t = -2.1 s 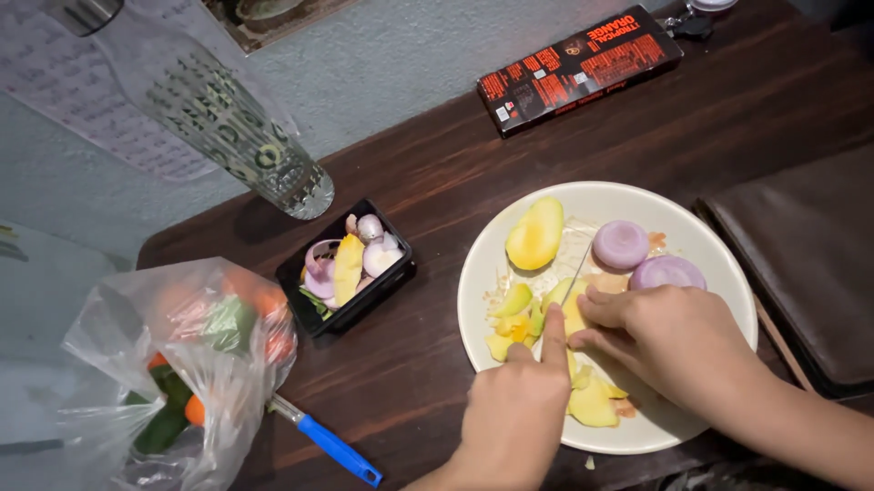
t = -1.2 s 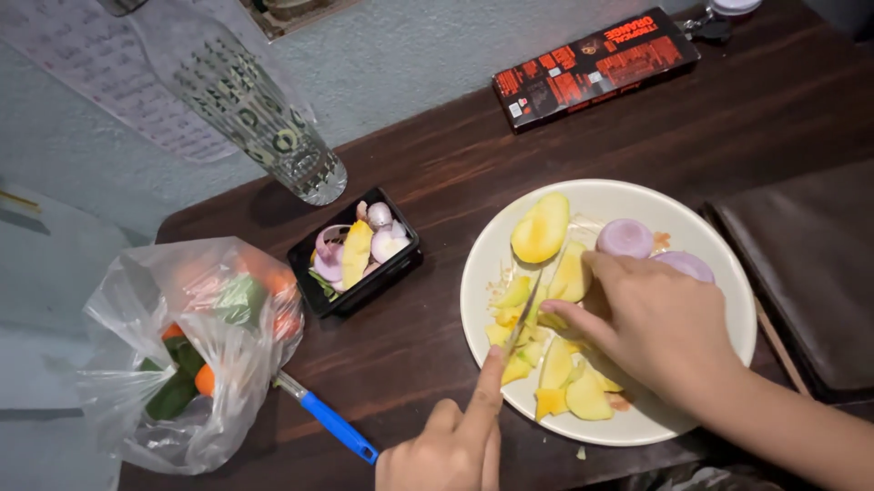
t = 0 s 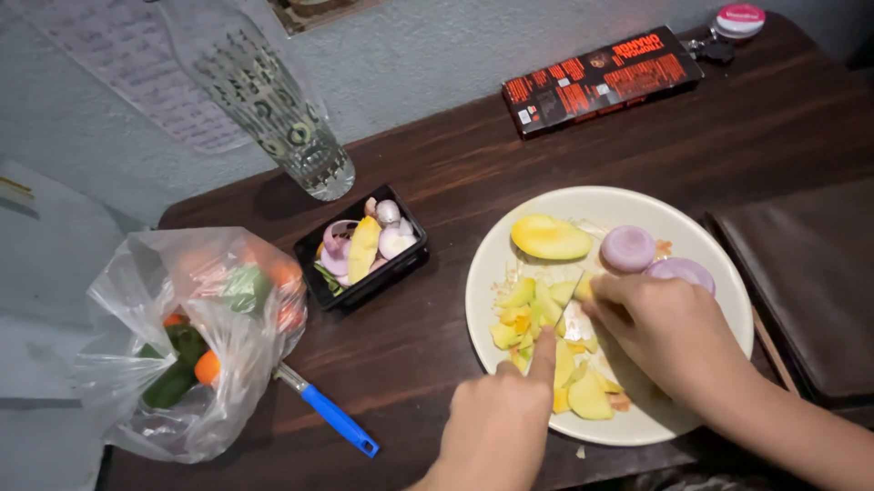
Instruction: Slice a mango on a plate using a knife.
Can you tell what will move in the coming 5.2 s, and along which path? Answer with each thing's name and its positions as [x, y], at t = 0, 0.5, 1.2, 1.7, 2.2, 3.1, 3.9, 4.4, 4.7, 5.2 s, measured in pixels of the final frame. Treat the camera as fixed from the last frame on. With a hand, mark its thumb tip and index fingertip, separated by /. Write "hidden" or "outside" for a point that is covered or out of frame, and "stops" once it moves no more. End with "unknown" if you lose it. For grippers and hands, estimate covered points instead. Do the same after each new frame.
white-handled knife: [559, 322] [552, 345] [566, 319] [553, 341] [562, 329] [569, 323] [479, 300] [486, 316] [478, 324] [507, 391]
left hand: [523, 399]/[543, 327] [522, 414]/[539, 343] [537, 387]/[555, 318] [513, 426]/[535, 341] [533, 422]/[550, 334] [539, 397]/[551, 327] [466, 369]/[471, 305] [472, 371]/[479, 321] [460, 388]/[466, 330] [481, 458]/[489, 399]
right hand: [582, 307]/[600, 299] [590, 326]/[591, 285] [589, 327]/[595, 288] [594, 325]/[593, 293] [578, 319]/[599, 307] [589, 325]/[603, 328] [584, 338]/[565, 302] [609, 447]/[583, 363] [608, 389]/[592, 339] [582, 453]/[577, 373]

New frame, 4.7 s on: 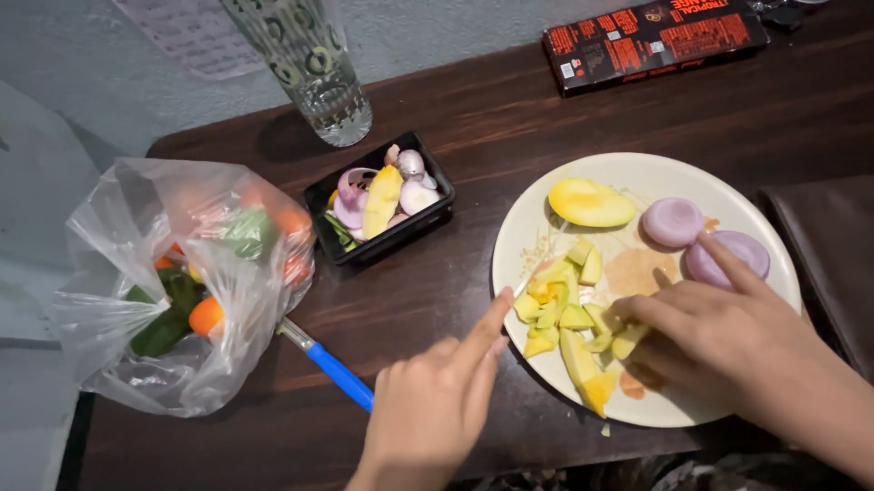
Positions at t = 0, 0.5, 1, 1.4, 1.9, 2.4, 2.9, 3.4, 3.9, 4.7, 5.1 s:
white-handled knife: [520, 286] [544, 360] [549, 384] [560, 405] [564, 371] [576, 393] [588, 382] [569, 381] [496, 245] [572, 274] [550, 313]
pile of chopped mango: [560, 300] [560, 300] [560, 300] [560, 300] [560, 300] [560, 300] [560, 300] [560, 300] [560, 300] [589, 328] [591, 335]
long orange-tipped mango slice: [584, 371] [584, 371] [586, 352] [587, 352] [590, 333] [608, 330] [608, 330] [620, 326] hidden hidden hidden
left hand: [495, 355]/[506, 292] [510, 428]/[526, 368] [519, 441]/[535, 394] [507, 466]/[538, 419] [530, 439]/[552, 374] [529, 460]/[569, 395] [550, 464]/[582, 390] [535, 465]/[558, 393] [497, 291]/[466, 294] [564, 289]/[584, 273] [543, 377]/[539, 320]
right hand: [646, 364]/[632, 311] [623, 430]/[621, 346] [600, 383]/[619, 359] [603, 375]/[618, 360] [611, 372]/[620, 349] [623, 365]/[635, 348] [649, 372]/[621, 326] [633, 365]/[641, 334] [706, 397]/[683, 278] [658, 378]/[640, 318] [655, 382]/[610, 273]

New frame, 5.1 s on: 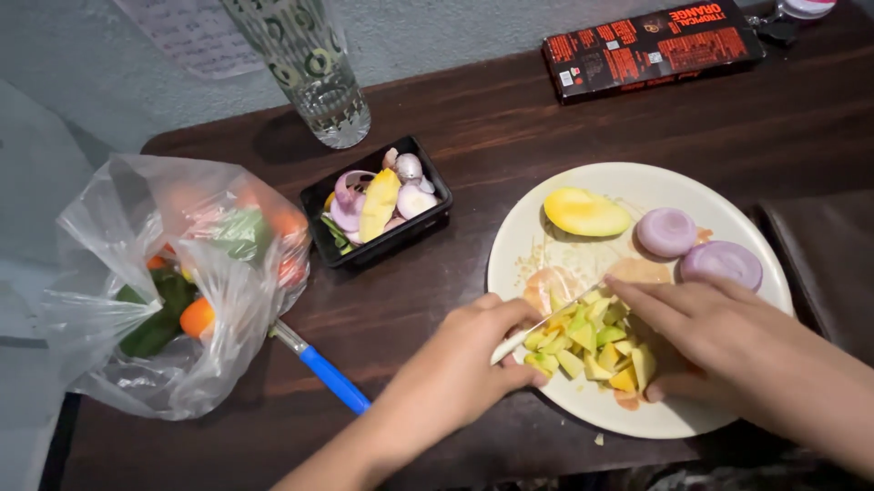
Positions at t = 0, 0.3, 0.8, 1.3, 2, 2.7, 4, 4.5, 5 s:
white-handled knife: [549, 321] [562, 295] [466, 261] [481, 252] [603, 221] [640, 235] [474, 210] [502, 227] [582, 231]
large yellow mango half: [586, 213] [586, 213] [586, 213] [587, 214] [620, 262] [619, 259] [641, 160] [649, 176] [649, 176]
pile of chopped mango: [590, 344] [591, 343] [611, 328] stops
small pale mango wedge: hidden hidden hidden hidden hidden hidden [570, 227] [586, 242] [592, 270]
left hand: [541, 385]/[538, 326] [549, 340]/[550, 293] [459, 252]/[489, 271] [483, 270]/[476, 257] [651, 320]/[570, 257] [678, 297]/[649, 299] [456, 180]/[495, 233] [537, 216]/[507, 226] [614, 318]/[558, 249]
right hand: [652, 391]/[610, 281] [660, 389]/[611, 294] [622, 242]/[628, 207] [573, 251]/[571, 177] [616, 226]/[590, 234] [642, 228]/[608, 229] [635, 154]/[640, 129] [587, 268]/[579, 227] [614, 252]/[586, 258]

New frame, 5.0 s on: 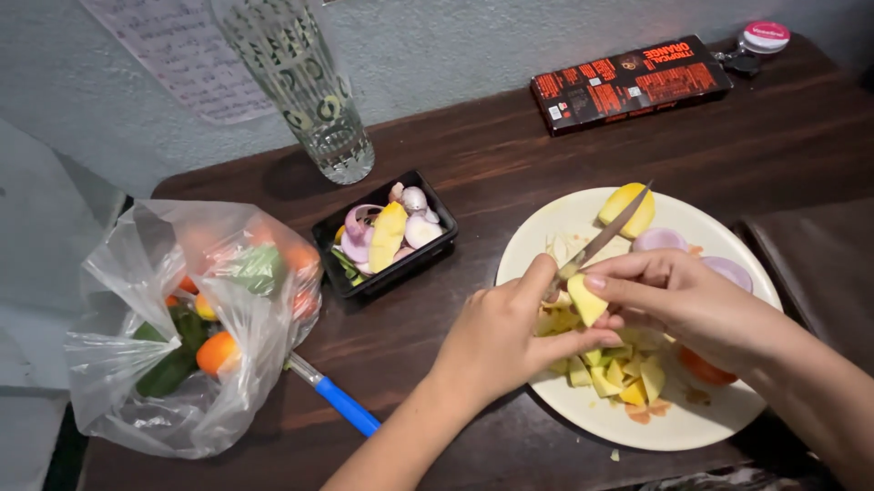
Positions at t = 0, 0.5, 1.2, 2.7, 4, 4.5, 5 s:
white-handled knife: [575, 263] [584, 269] [592, 298] [465, 253] [537, 246] [560, 256] [554, 260]
red tomato: [707, 366] [707, 366] [707, 366] [707, 366] [624, 264] [589, 249] [581, 241]
small pale mango wedge: [587, 299] [592, 302] [581, 296] [478, 283] hidden hidden hidden
left hand: [610, 343]/[554, 280] [617, 328]/[566, 295] [612, 310]/[602, 364] [487, 292]/[461, 282] [536, 275]/[539, 240] [541, 333]/[544, 259] [538, 346]/[541, 266]
right hand: [605, 281]/[580, 286] [608, 290]/[583, 297] [604, 308]/[589, 311] [651, 376]/[627, 308] [634, 300]/[615, 249] [592, 265]/[587, 236] [590, 263]/[590, 227]

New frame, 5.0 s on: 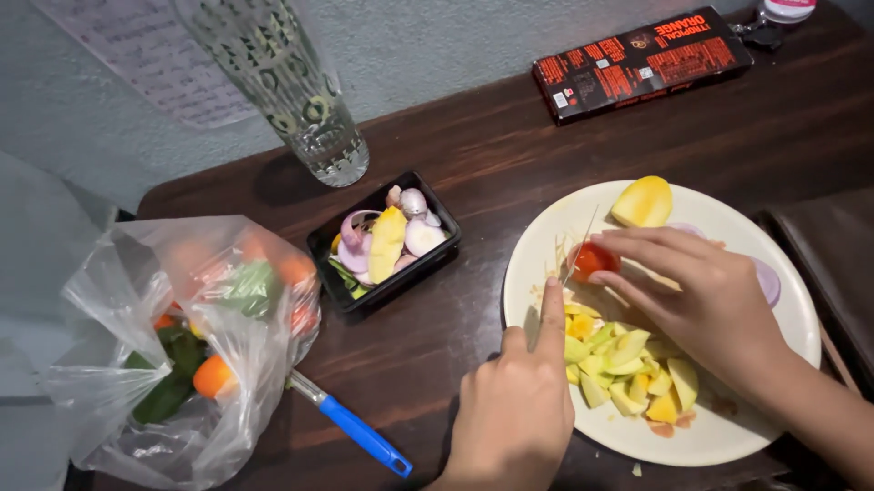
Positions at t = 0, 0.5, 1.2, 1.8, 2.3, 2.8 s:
white-handled knife: [564, 277] [567, 268] [569, 285] [580, 290] [583, 298] [570, 281]
red tomato: [595, 261] [593, 268] [605, 277] [607, 277] [607, 284] [600, 284]
left hand: [550, 373]/[550, 283] [545, 353]/[554, 272] [548, 374]/[552, 292] [563, 382]/[563, 295] [571, 386]/[562, 306] [557, 375]/[552, 289]
right hand: [605, 281]/[605, 241] [602, 288]/[597, 251] [611, 293]/[612, 253] stops

